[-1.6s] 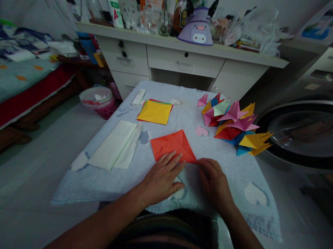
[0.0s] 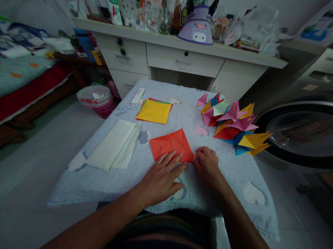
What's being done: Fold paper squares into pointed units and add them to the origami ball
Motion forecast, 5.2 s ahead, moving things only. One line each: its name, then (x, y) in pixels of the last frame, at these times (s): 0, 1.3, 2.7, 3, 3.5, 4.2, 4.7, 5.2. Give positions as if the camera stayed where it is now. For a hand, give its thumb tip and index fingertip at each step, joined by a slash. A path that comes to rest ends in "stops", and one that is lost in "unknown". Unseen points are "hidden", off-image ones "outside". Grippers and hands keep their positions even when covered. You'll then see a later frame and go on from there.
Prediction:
red-orange paper square: (172, 147) (172, 147) (172, 146) (172, 147) (172, 147) (170, 147) (173, 145) (176, 137)
left hand: (181, 186)/(186, 165) (183, 186)/(186, 164) (169, 185)/(173, 162) (158, 186)/(163, 164) (156, 185)/(157, 164) (157, 145)/(162, 136) (158, 142)/(165, 129) (156, 146)/(155, 132)
right hand: (194, 158)/(193, 162) (195, 159)/(195, 157) (182, 171)/(178, 162) (179, 176)/(176, 163) (189, 175)/(186, 163) (176, 161)/(172, 146) (186, 158)/(178, 160) (194, 160)/(187, 154)

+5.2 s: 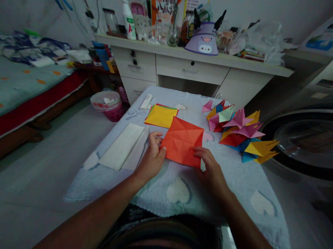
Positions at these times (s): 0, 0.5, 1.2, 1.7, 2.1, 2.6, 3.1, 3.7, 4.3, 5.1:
red-orange paper square: (182, 142) (184, 145) (181, 150) (181, 148) stops
left hand: (163, 149)/(162, 136) (167, 168)/(174, 152) (176, 166)/(177, 168) (176, 163)/(175, 164) (177, 155)/(174, 158) (172, 155)/(174, 145) (169, 155)/(171, 146) (169, 154)/(170, 144) (170, 154)/(174, 149) (184, 176)/(189, 163)
right hand: (199, 165)/(193, 158) (200, 164)/(197, 163) stops

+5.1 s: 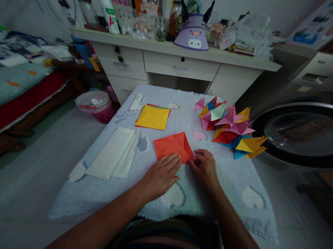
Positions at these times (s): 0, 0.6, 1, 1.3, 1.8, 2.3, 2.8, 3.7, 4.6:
left hand: (178, 178)/(183, 164) (180, 183)/(185, 165) (181, 184)/(184, 164) (182, 184)/(184, 164) (182, 184)/(184, 165) (181, 183)/(183, 165) (167, 182)/(169, 164) (160, 179)/(160, 164) (160, 179)/(161, 164)
right hand: (191, 161)/(192, 163) (192, 159)/(194, 163) (200, 159)/(200, 159) (192, 162)/(198, 157) (198, 162)/(200, 152) (195, 170)/(185, 159) (181, 173)/(176, 162) (193, 177)/(191, 165) (173, 157)/(170, 147)

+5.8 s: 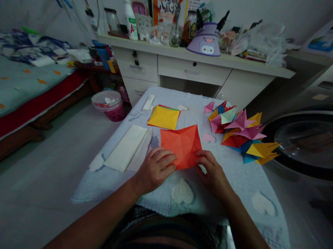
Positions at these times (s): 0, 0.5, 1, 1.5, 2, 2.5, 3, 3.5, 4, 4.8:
red-orange paper square: (181, 147) (182, 154) (182, 152) stops
left hand: (173, 166)/(175, 168) (177, 170)/(181, 169) (177, 166)/(177, 166) (176, 160)/(172, 164) (174, 159)/(171, 163) (174, 158)/(171, 162) (175, 160)/(178, 158) (185, 178)/(190, 166) (188, 183)/(192, 167) (196, 195)/(197, 167)
right hand: (199, 167)/(196, 166) (201, 168)/(196, 166) (201, 167)/(197, 167) (199, 164)/(198, 167) (197, 163)/(199, 166) (198, 163)/(199, 166) (198, 164)/(199, 166) (198, 163)/(200, 167) (203, 166)/(201, 166) (208, 165)/(206, 165)

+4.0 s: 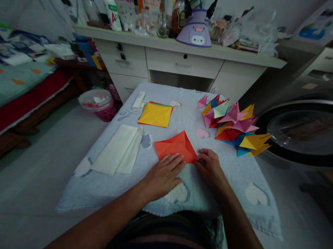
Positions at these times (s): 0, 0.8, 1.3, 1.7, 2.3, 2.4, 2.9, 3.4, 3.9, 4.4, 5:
left hand: (182, 181)/(186, 164) (191, 192)/(191, 164) (191, 191)/(191, 163) (191, 192)/(193, 165) (190, 191)/(192, 164) (191, 191)/(191, 164) (190, 191)/(191, 163) (191, 191)/(191, 163) (188, 190)/(190, 163) (176, 186)/(176, 160) (161, 191)/(163, 165)
right hand: (197, 163)/(195, 163) (202, 161)/(201, 161) (200, 162)/(200, 160) (200, 163)/(198, 161) (199, 159)/(198, 163) (199, 159)/(198, 163) (194, 160)/(198, 161) (203, 159)/(203, 159) (201, 172)/(191, 163) (197, 171)/(189, 164) (183, 176)/(183, 163)

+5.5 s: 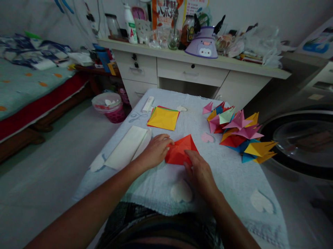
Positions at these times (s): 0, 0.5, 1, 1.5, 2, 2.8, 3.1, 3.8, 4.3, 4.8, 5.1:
red-orange paper square: (182, 151) (182, 149) (185, 148) (191, 154) (191, 159) (190, 156) stops
left hand: (166, 148)/(173, 147) (167, 145)/(175, 145) (172, 154)/(175, 146) (178, 164)/(182, 153) (169, 166)/(180, 156) (180, 168)/(179, 169) (185, 166)/(181, 168) (183, 161)/(178, 164) (181, 161)/(177, 160) (186, 171)/(191, 169) (191, 188)/(198, 170)
right hand: (187, 162)/(183, 151) (189, 169)/(183, 168) (201, 170)/(197, 167) (210, 169)/(208, 168) (208, 172)/(203, 170) (206, 172)/(203, 171) (206, 171)/(204, 171) (206, 169)/(207, 171) stops

